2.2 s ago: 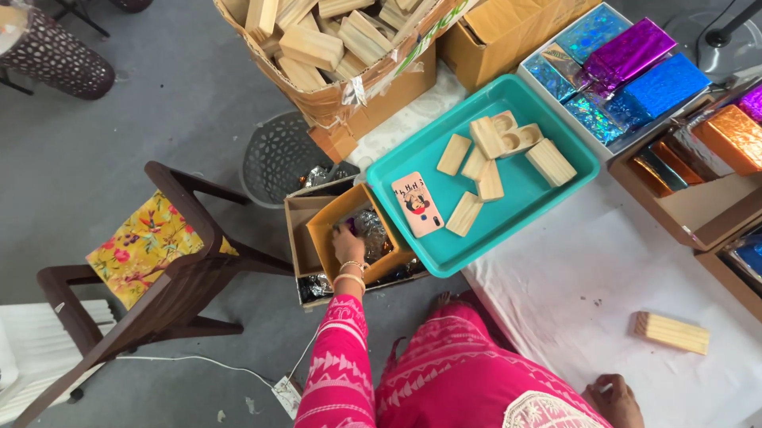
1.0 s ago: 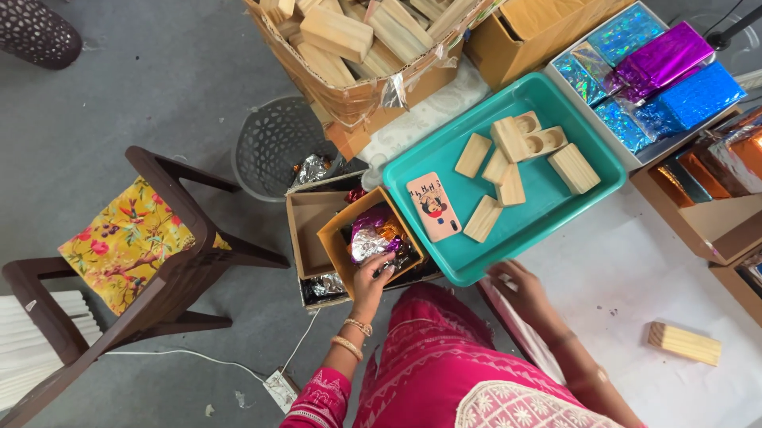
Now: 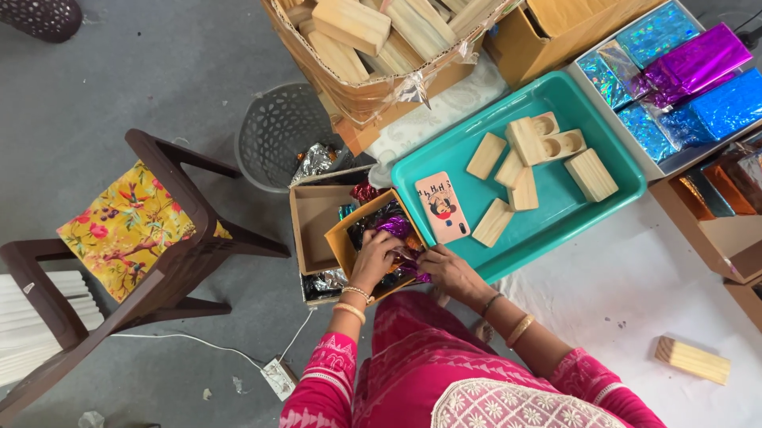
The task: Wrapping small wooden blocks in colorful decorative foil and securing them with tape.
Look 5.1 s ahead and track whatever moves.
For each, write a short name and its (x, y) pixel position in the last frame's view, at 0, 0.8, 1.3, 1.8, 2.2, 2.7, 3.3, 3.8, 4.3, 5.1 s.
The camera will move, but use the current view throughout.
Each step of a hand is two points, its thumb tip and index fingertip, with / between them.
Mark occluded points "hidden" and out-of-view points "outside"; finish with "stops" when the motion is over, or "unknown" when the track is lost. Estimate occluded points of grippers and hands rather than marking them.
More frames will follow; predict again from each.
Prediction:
purple foil sheet: (400, 240) (402, 249) (395, 243) (403, 257) (397, 256) (426, 229) (452, 227) (502, 233) (556, 302) (551, 308)
crumpled orange foil: (408, 246) (394, 262) (391, 272) (391, 275) (410, 251) (396, 249) (410, 249) hidden hidden hidden
left hand: (396, 256)/(404, 246) (382, 238)/(389, 234) (388, 251)/(381, 228) (380, 258)/(384, 241) (385, 253)/(382, 230) (391, 254)/(386, 238) (414, 266)/(401, 249) (402, 258)/(403, 236) (414, 239)/(396, 218) (390, 251)/(388, 239)
right hand: (433, 280)/(425, 275) (430, 271)/(422, 263) (413, 270)/(414, 250) (426, 282)/(422, 271) (424, 301)/(419, 284) (443, 261)/(439, 247) (462, 244)/(455, 233) (515, 251)/(511, 238) (563, 331)/(555, 321) (562, 333)/(555, 324)

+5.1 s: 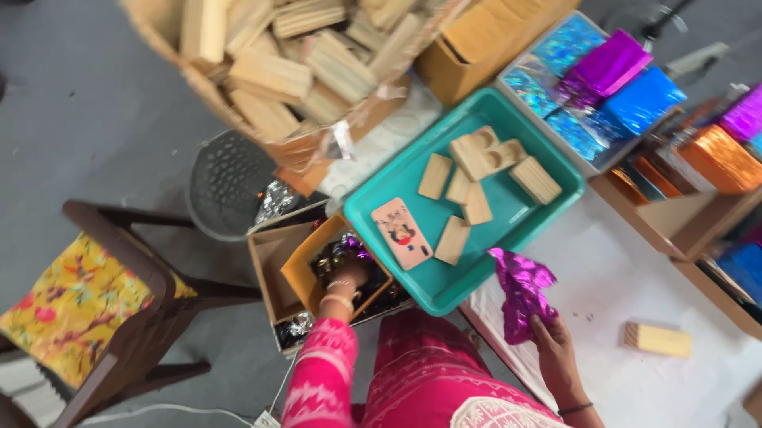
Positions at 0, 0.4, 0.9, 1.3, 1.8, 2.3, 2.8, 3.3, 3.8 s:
purple foil sheet: (523, 294) (514, 302) (599, 364) (690, 413) (685, 394) (675, 386) (665, 367) (657, 373) (648, 371)
left hand: (366, 266)/(362, 254) (350, 271)/(345, 269) (621, 360)/(647, 326) (682, 394)/(666, 383) (686, 358)/(677, 357) (675, 342)/(664, 345) (673, 327)/(664, 325) (679, 371)/(688, 349) (663, 361)/(686, 340)
right hand: (536, 317)/(529, 309) (548, 322)/(539, 311) (615, 357)/(604, 351) outside/(743, 413) (726, 424)/(727, 410) outside/(735, 414) (683, 398)/(694, 385) (691, 386)/(716, 376) (672, 375)/(680, 359)

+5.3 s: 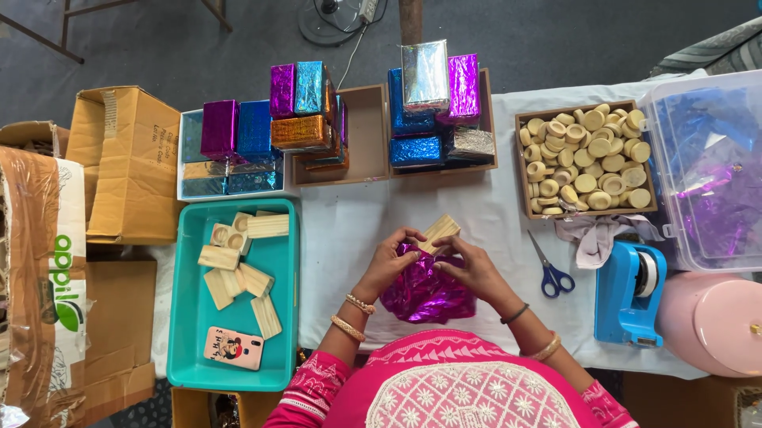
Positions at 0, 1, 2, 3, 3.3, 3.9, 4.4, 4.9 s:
purple foil sheet: (427, 289) (428, 284) (426, 281) (443, 279) (427, 278) (429, 273) (438, 271) (439, 268)
left hand: (419, 254)/(423, 241) (437, 269)/(433, 235) (429, 250)/(429, 237) (425, 246)/(423, 233) (417, 245)/(425, 242) (424, 274)/(424, 232) (423, 277)/(417, 229) (422, 270)/(416, 232)
right hand: (437, 266)/(436, 245) (444, 257)/(448, 253) (442, 264)/(441, 253) (485, 246)/(485, 231) (461, 252)/(460, 227) (447, 258)/(440, 249) (439, 254)/(431, 250) (440, 249)/(431, 246)

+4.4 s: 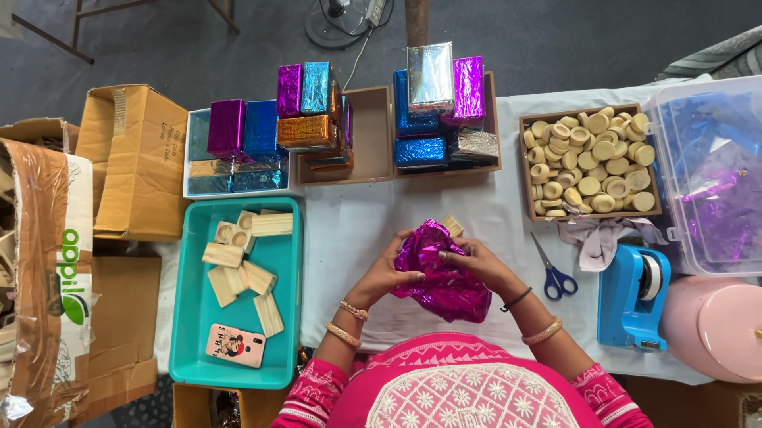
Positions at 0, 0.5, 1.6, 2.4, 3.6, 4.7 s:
purple foil sheet: (441, 272) (441, 270) (444, 261) (445, 267) (435, 278) (416, 267)
left hand: (426, 278)/(420, 230) (425, 272)/(419, 234) (417, 257)/(414, 237) (427, 264)/(418, 233) (403, 289)/(412, 279) (426, 292)/(433, 259)
right hand: (441, 256)/(434, 252) (443, 251)/(434, 248) (442, 258)/(440, 229) (444, 254)/(445, 227) (457, 307)/(453, 296) (460, 253)/(462, 228)

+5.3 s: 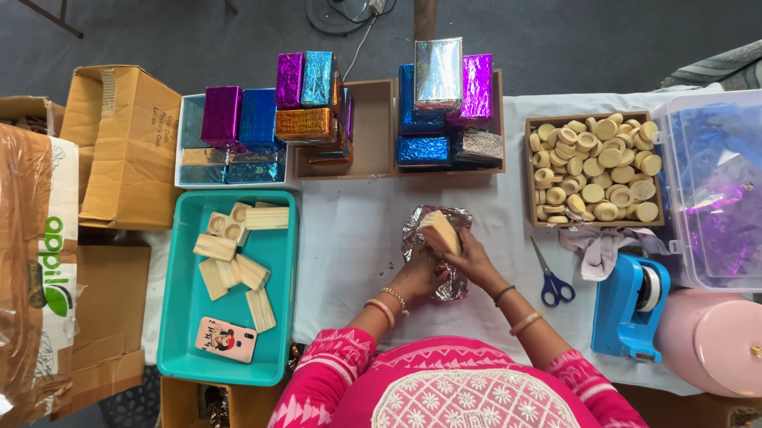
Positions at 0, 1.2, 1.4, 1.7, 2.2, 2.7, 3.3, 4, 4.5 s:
purple foil sheet: (436, 253) (437, 252) (439, 251) (439, 251) (438, 251) (438, 230) stops
left hand: (444, 279)/(442, 257) (425, 288)/(432, 262) (426, 288)/(433, 260) (424, 294)/(430, 263) (407, 279)/(422, 269) (415, 235)/(409, 225) (436, 253)/(441, 231) (433, 234)/(439, 226) (432, 248)/(438, 224)
right hand: (441, 255)/(451, 232) (442, 257)/(440, 235) (442, 260)/(435, 236) (446, 258)/(437, 236) (466, 278)/(454, 265) (461, 241)/(466, 228) (463, 236)/(471, 232) (471, 225)/(469, 218) (449, 240)/(444, 229)

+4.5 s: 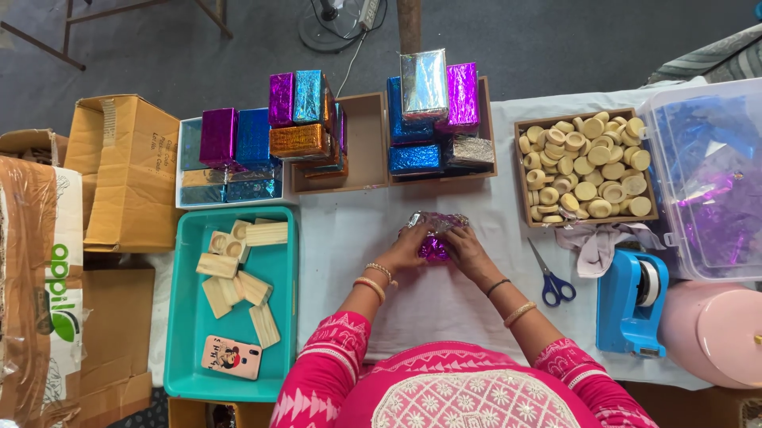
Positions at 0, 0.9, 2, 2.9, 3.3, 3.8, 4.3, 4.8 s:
left hand: (429, 255)/(433, 231) (426, 261)/(432, 232) (431, 258)/(433, 236) (424, 262)/(425, 240) (417, 255)/(412, 245) (421, 259)/(418, 236) (412, 266)/(405, 244) (426, 263)/(426, 235)
right hand: (445, 245)/(439, 235) (432, 260)/(434, 230) (441, 228)/(440, 224) (442, 259)/(435, 243) (441, 262)/(434, 243) (441, 260)/(436, 244) (441, 258)/(445, 249) (444, 261)/(445, 248)

